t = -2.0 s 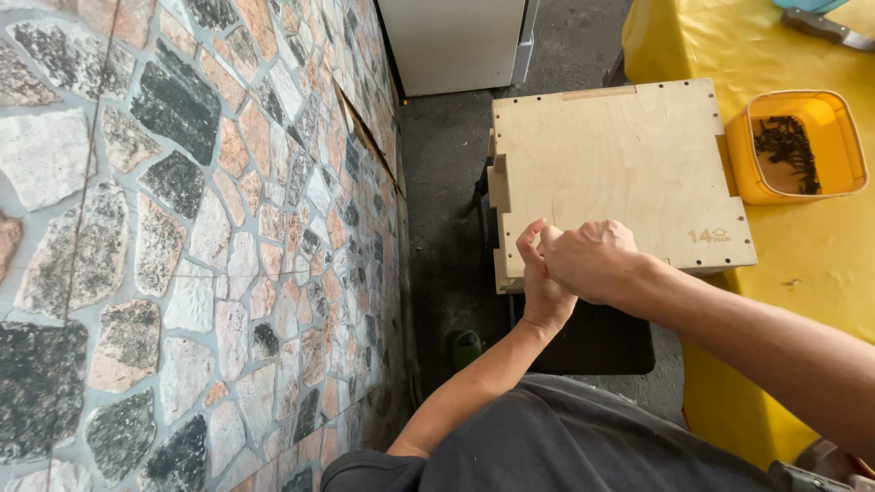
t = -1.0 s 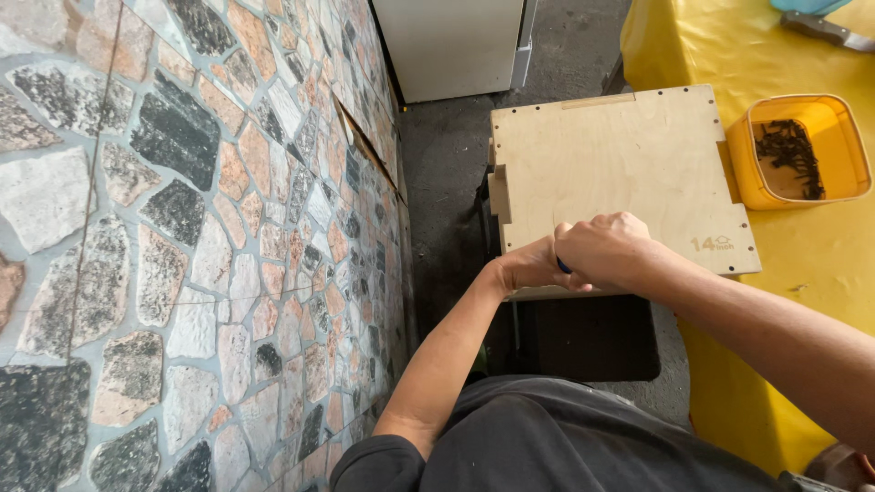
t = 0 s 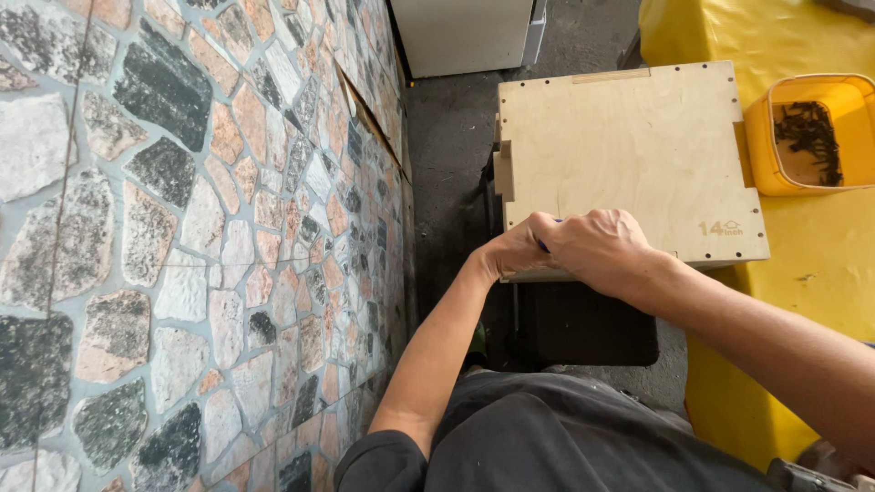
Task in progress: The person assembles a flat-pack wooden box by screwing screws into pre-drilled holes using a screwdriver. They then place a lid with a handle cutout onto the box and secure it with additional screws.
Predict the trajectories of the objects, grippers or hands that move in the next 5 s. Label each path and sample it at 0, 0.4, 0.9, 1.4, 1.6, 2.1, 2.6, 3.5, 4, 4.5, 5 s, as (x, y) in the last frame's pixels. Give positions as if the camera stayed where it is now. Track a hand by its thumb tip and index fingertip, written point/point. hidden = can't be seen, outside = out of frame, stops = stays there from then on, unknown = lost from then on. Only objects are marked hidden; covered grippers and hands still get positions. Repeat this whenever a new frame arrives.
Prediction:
left hand: (573, 262)/(578, 251) (578, 251)/(579, 246) (585, 245)/(539, 210) (577, 246)/(577, 236) (578, 262)/(577, 254) (510, 282)/(492, 253) (495, 303)/(484, 284) (508, 301)/(515, 252) (496, 296)/(515, 251) stops
right hand: (560, 246)/(559, 229) (561, 245)/(549, 219) (560, 236)/(564, 224) (573, 247)/(555, 229) (571, 254)/(546, 233) (578, 257)/(573, 252) (570, 253)/(582, 242) (569, 253)/(561, 244) (546, 250)/(539, 238) (567, 259)/(558, 248) (569, 247)/(587, 226)

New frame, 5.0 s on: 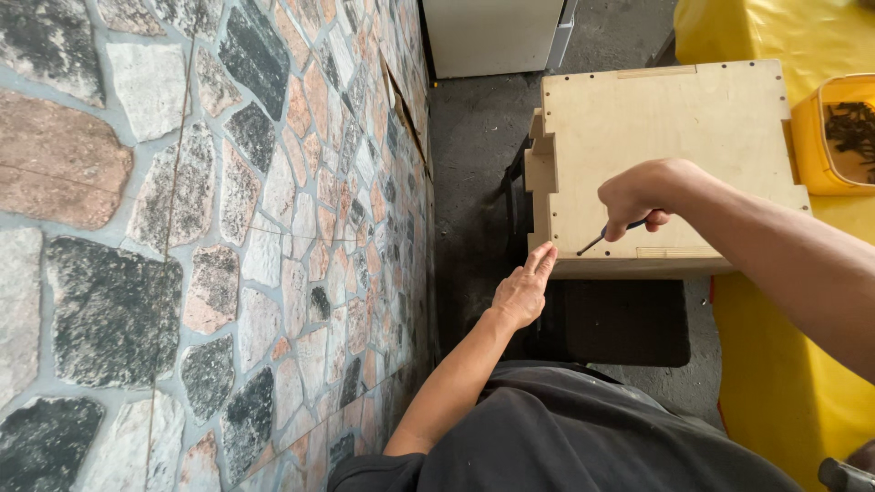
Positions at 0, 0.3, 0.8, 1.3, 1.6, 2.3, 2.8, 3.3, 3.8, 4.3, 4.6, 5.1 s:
blue-handled screwdriver: (608, 231) (591, 241) (594, 238) (596, 234) (589, 247) (580, 244) (663, 236) (741, 228) (814, 221) outside outside outside
left hand: (530, 289)/(554, 246) (531, 289)/(553, 243) (528, 287)/(553, 240) (529, 291)/(553, 241) (531, 294)/(554, 241) (529, 293)/(552, 242) (529, 294)/(554, 241) (531, 295)/(553, 244) (546, 243)/(529, 216) (554, 205)/(546, 207) (553, 207)/(543, 210) (562, 225)/(549, 227)
right hand: (619, 240)/(636, 221) (605, 237)/(599, 215) (599, 247)/(607, 242) (602, 236)/(614, 215) (628, 243)/(621, 233) (600, 244)/(604, 236) (615, 256)/(615, 253) (602, 250)/(606, 250) (808, 262)/(826, 251) (853, 327)/outside (838, 313)/(870, 306) (766, 155)/(786, 144)

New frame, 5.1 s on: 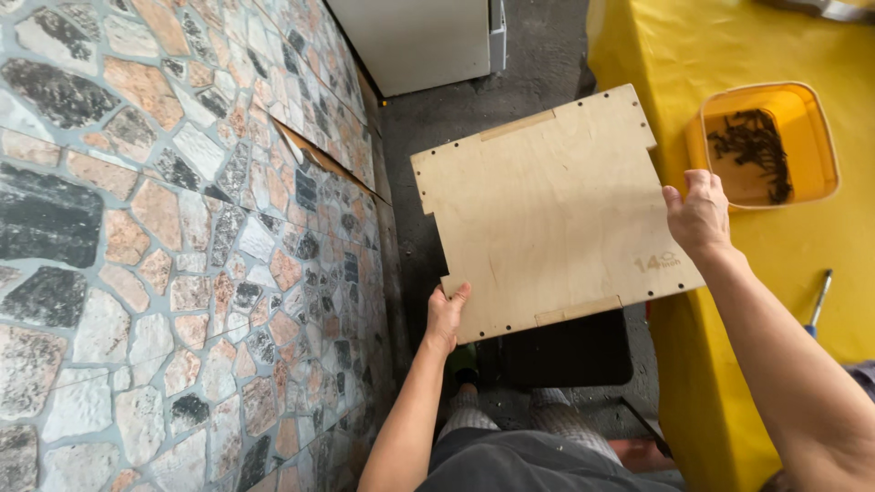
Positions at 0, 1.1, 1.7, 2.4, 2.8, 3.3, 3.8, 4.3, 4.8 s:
plywood box marked 14 inch: (554, 216) (523, 251) (507, 290) (557, 311) (585, 309) (565, 269) (567, 252) (575, 240) (598, 246)
left hand: (467, 281)/(463, 279) (455, 320)/(444, 265) (591, 354)/(572, 294) (635, 361)/(633, 313) (490, 331)/(475, 278) (471, 300)/(456, 248) (476, 279)/(460, 233) (619, 307)/(612, 259) (721, 347)/(708, 259)
right hand: (668, 189)/(689, 174) (618, 235)/(615, 258) (612, 261)/(605, 275) (650, 296)/(660, 246) (664, 288)/(677, 252) (649, 250)/(661, 213) (647, 227)/(655, 193) (743, 202)/(736, 194) outside

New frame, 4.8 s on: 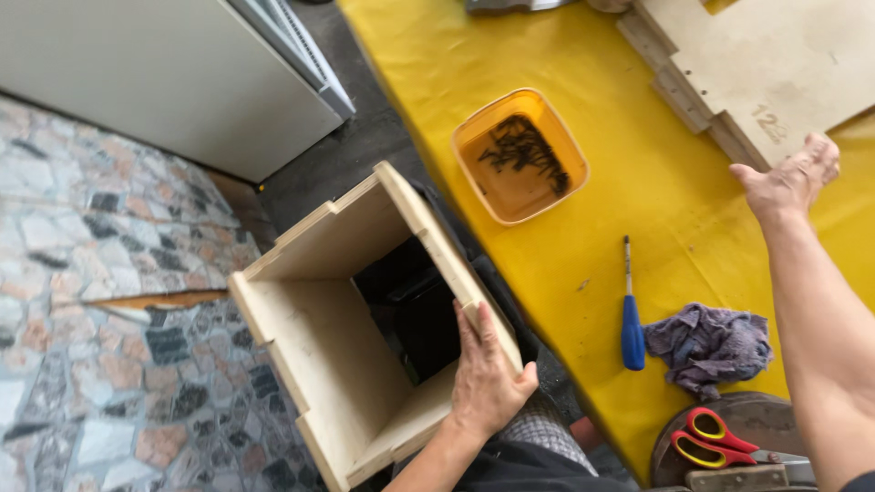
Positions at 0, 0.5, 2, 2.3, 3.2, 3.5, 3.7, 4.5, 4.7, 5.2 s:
plywood box marked 14 inch: (380, 328) (398, 314) (364, 332) stops
plywood lid with handle cutout: (772, 61) (782, 67) (741, 208) (456, 280) (366, 320) (364, 319) (360, 320) (358, 323) (356, 323) (374, 315)
left hand: (533, 365)/(473, 301) (532, 374)/(474, 312) (602, 300)/(604, 261) (379, 376)/(360, 345) (327, 389)/(293, 383) (325, 392)/(291, 387) (324, 393)/(288, 389) (321, 393)/(289, 387) (321, 391)/(288, 385) (306, 362)/(297, 368)
right hand: (732, 162)/(816, 131) (722, 162)/(812, 118) (849, 294)/(857, 291) (570, 286)/(584, 266) (447, 292)/(472, 268) (449, 293)/(480, 267) (448, 294)/(483, 260) (443, 298)/(477, 265) (444, 305)/(477, 278) (438, 237)/(453, 230)

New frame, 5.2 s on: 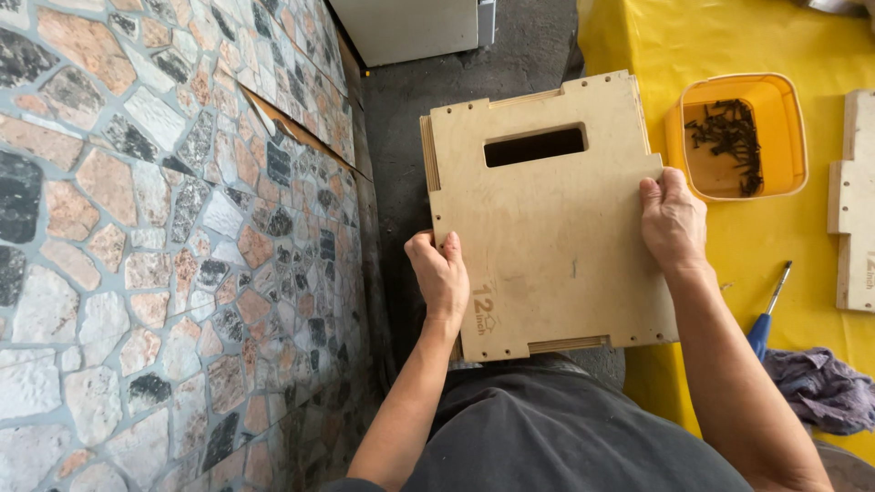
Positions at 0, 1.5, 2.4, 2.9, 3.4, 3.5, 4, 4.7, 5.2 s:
left hand: (455, 234)/(439, 237) (462, 234)/(437, 229) (460, 226)/(432, 224) (456, 223)/(422, 214) (419, 213)/(430, 203) (442, 201)/(438, 186) (435, 207)/(430, 188) (546, 203)/(525, 161) (616, 242)/(600, 193)
right hand: (646, 178)/(658, 180) (633, 184)/(659, 164) (625, 181)/(664, 158) (623, 176)/(654, 176) (630, 177)/(663, 177) (632, 176)/(665, 177) (641, 172)/(665, 180) (777, 102)/(760, 112) (666, 136)/(664, 158)

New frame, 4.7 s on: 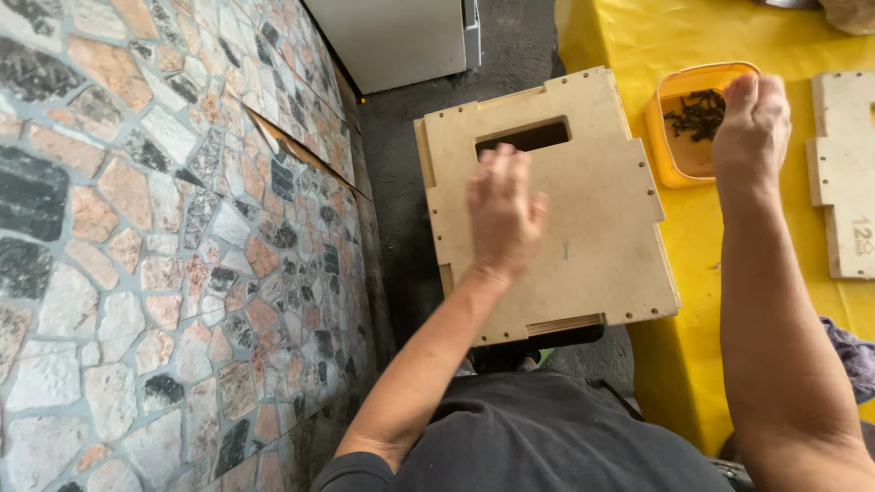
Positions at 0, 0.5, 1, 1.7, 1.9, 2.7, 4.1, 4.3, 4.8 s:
plywood lid with handle cutout: (544, 212) (554, 207) (553, 195) (545, 206) (536, 202) (562, 203) (559, 223) (556, 218) (540, 217)
left hand: (543, 192)/(521, 154) (612, 227)/(594, 181) (610, 218)/(586, 174) (559, 140)/(536, 130) (529, 135)/(521, 80) (544, 129)/(527, 80) (546, 120)/(572, 64) (547, 114)/(572, 64) (532, 118)/(561, 63)
right hand: (749, 85)/(735, 96) (651, 125)/(651, 148) (615, 137)/(656, 99) (630, 213)/(670, 183) (619, 207)/(660, 178) (638, 279)/(665, 291) (670, 310)/(703, 316) (701, 283)/(752, 292) (639, 316)/(674, 326)

